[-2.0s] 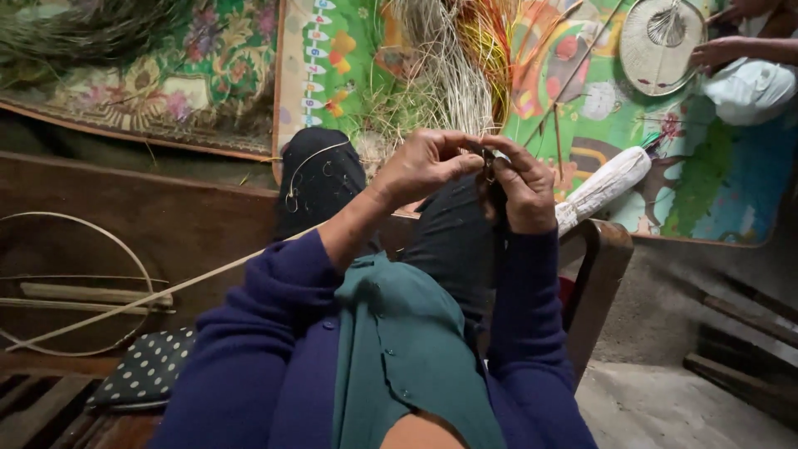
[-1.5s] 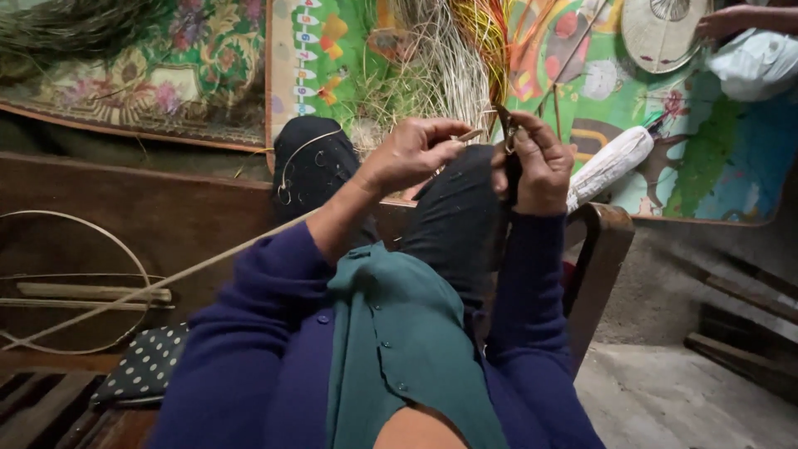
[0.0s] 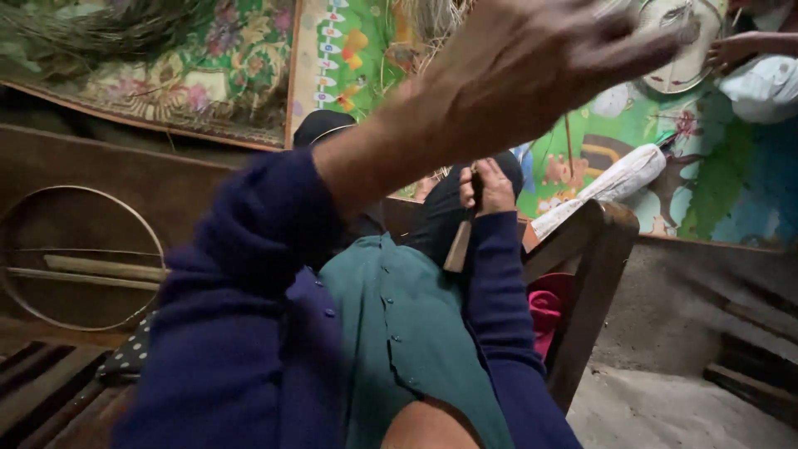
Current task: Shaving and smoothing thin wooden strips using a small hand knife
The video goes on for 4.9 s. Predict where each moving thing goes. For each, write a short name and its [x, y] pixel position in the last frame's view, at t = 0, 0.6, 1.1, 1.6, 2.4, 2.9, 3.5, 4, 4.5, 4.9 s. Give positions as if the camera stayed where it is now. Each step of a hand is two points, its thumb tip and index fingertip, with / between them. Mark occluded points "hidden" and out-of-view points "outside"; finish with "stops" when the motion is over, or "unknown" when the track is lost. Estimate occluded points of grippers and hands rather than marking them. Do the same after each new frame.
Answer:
long thin wooden strip: hidden hidden [440, 136] [439, 148] [418, 155] [444, 118] [394, 195] [410, 164] [392, 195] [372, 210]
small hand knife: [469, 215] [457, 211] [418, 236] [428, 231] [444, 193] [417, 214] [500, 178] [412, 235] [445, 211] [493, 165]
left hand: [544, 47]/[619, 49] [346, 125]/[343, 128] [363, 209]/[366, 219] [367, 223]/[373, 233] [303, 262]/[313, 257] [380, 186]/[386, 184] [312, 258]/[318, 259] [370, 204]/[375, 210] [359, 227]/[365, 232] [319, 258]/[327, 250]
right hand: [476, 159]/[475, 163] [455, 157]/[452, 154] [396, 197]/[387, 188] [410, 187]/[406, 187] [433, 146]/[433, 148] [400, 171]/[395, 165] [494, 119]/[490, 126] [388, 197]/[379, 187] [426, 171]/[416, 166] [483, 116]/[475, 117]

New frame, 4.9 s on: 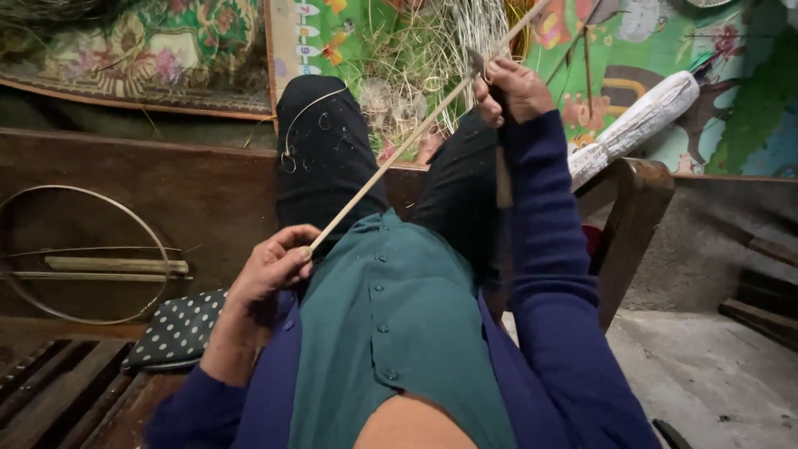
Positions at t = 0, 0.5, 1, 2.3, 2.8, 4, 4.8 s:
long thin wooden strip: [364, 190] [379, 185] [362, 207] [348, 186] [360, 190] [365, 164] [354, 195]
small hand knife: [499, 127] [425, 209] [491, 146] [464, 152] [410, 210] [432, 174] [494, 156]
left hand: [311, 250]/[320, 238] [360, 205]/[370, 187] [324, 247]/[337, 231] [323, 218]/[328, 205] [352, 201]/[359, 198] [355, 178]/[361, 163] [342, 200]/[349, 197]
right hand: [484, 68]/[475, 70] [396, 171]/[385, 161] [471, 91]/[462, 91] [439, 101]/[428, 92] [378, 170]/[369, 164] [411, 124]/[400, 112] [481, 113]/[472, 100]

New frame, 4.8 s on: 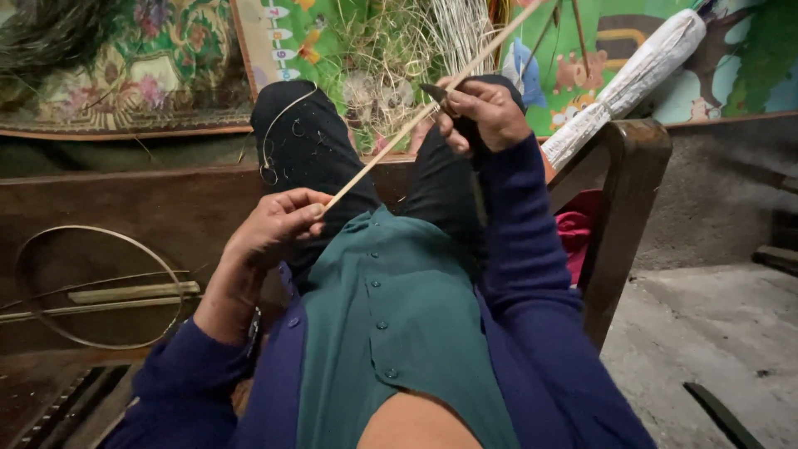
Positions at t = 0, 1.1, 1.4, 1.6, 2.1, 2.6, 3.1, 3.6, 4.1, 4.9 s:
long thin wooden strip: [334, 200] [326, 200] [303, 213] [280, 218] [303, 193] [311, 189] [277, 207] [148, 262] [299, 192] [277, 233]
small hand knife: [471, 140] [454, 147] [482, 110] [487, 94] [424, 168] [415, 176] [471, 125] [497, 99] [390, 187] [450, 117]
left hand: [323, 206]/[330, 201] [321, 206]/[328, 205] [295, 219]/[305, 217] [275, 227]/[284, 224] [302, 196]/[306, 191] [319, 185]/[320, 179] [272, 210]/[276, 200] [187, 228]/[192, 221] [330, 157]/[332, 150] [273, 235]/[276, 233]
right hand: [451, 97]/[439, 84] [434, 102]/[422, 103] [472, 51]/[468, 54] [474, 37]/[474, 44] [383, 110]/[387, 130] [384, 130]/[373, 122] [449, 64]/[444, 63] [479, 45]/[475, 51] [358, 144]/[342, 129] [430, 63]/[430, 69]

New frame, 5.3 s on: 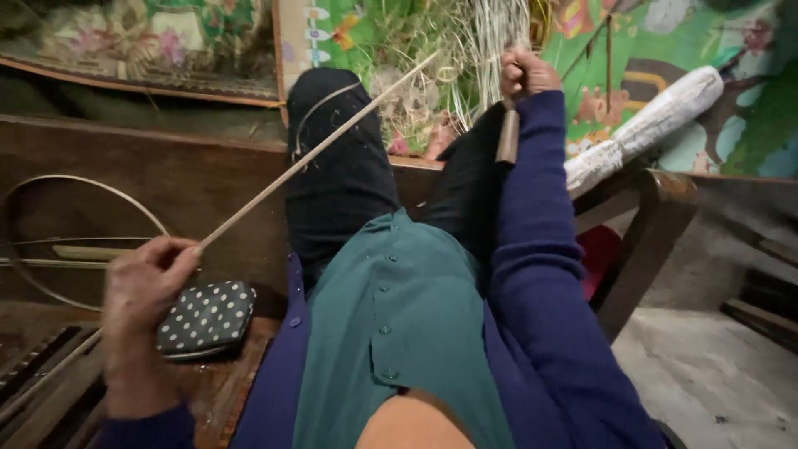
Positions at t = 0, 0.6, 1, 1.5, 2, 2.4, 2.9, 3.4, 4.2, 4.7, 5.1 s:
long thin wooden strip: [199, 247] [323, 200] [331, 203] [331, 208] [323, 218] [277, 211] [274, 218] [272, 235] [288, 207] [295, 211] [299, 207]
small hand knife: [511, 97] [428, 188] [447, 180] [416, 207] [472, 157] [521, 124] [445, 179] [498, 160] [458, 162] [502, 139] [478, 155]
left hand: [204, 248]/[207, 246] [374, 148]/[382, 135] [363, 173]/[373, 162] [358, 184]/[369, 180] [325, 211]/[336, 212] [241, 234]/[254, 234] [406, 131]/[418, 118] [404, 158]/[425, 142] [424, 129]/[429, 117] [431, 133]/[438, 122] [433, 127]/[438, 116]
right hand: [505, 45]/[506, 61] [407, 151]/[393, 128] [426, 133]/[417, 133] [392, 169]/[378, 154] [456, 110]/[446, 106] [518, 67]/[513, 65] [434, 130]/[427, 133] [494, 122]/[486, 116] [452, 122]/[440, 102] [495, 103]/[484, 95] [474, 110]/[463, 105]

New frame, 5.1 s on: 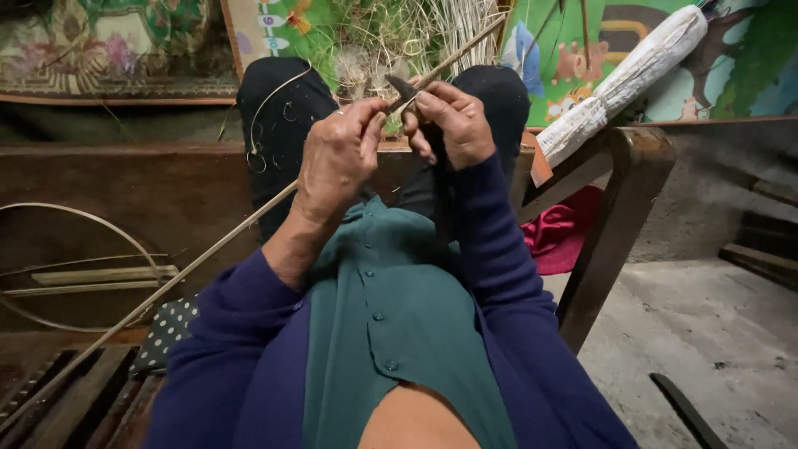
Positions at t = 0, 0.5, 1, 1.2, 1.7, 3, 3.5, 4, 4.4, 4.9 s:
long thin wooden strip: [249, 220] [251, 215] [267, 185] [247, 176] [276, 201] [244, 234] [263, 220] [261, 207] [266, 208] [266, 203]
small hand knife: [434, 140] [465, 116] [465, 127] [501, 118] [442, 147] [456, 134] [463, 135] [469, 125] stops
left hand: [380, 117]/[384, 105] [427, 98]/[427, 98] [441, 78]/[455, 74] [407, 104]/[432, 95] [397, 115]/[400, 109] [430, 89]/[435, 92] [447, 82]/[444, 87] [449, 80]/[451, 69] [465, 82]/[463, 81] [460, 75]/[463, 66]
right hand: [423, 93]/[412, 89] [460, 75]/[447, 62] [468, 75]/[537, 16] [513, 62]/[576, 10] [429, 98]/[415, 88] [450, 80]/[496, 17] [462, 78]/[492, 22] [463, 73]/[478, 26] [464, 80]/[480, 33] [470, 76]/[477, 38]

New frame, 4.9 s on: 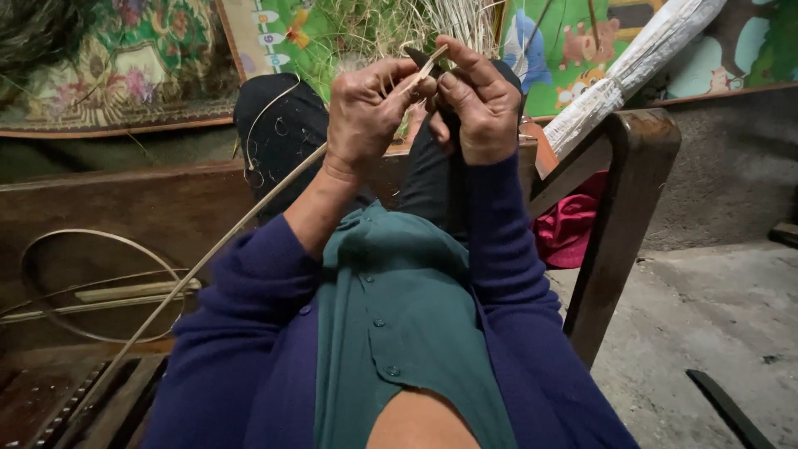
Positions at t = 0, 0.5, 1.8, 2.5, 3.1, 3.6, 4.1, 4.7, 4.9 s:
long thin wooden strip: [246, 221] [249, 222] [251, 222] [245, 225] [254, 225] [246, 222] [241, 223] [236, 249] [241, 246]
small hand knife: [450, 122] [452, 120] [435, 147] [436, 134] [435, 139] [438, 135] [450, 134] [453, 149] [460, 143]
left hand: [427, 78]/[429, 69] [435, 78]/[439, 72] [398, 88]/[430, 55] [419, 77]/[415, 105] [418, 86]/[419, 99] [426, 78]/[423, 98] [403, 64]/[417, 52] [420, 102]/[430, 70] [427, 96]/[429, 103]
right hand: [441, 77]/[443, 39] [443, 76]/[438, 42] [431, 95]/[454, 36] [437, 82]/[433, 51] [435, 84]/[437, 49] [441, 82]/[433, 54] [456, 81]/[461, 35] [442, 98]/[445, 45] [453, 93]/[447, 54]

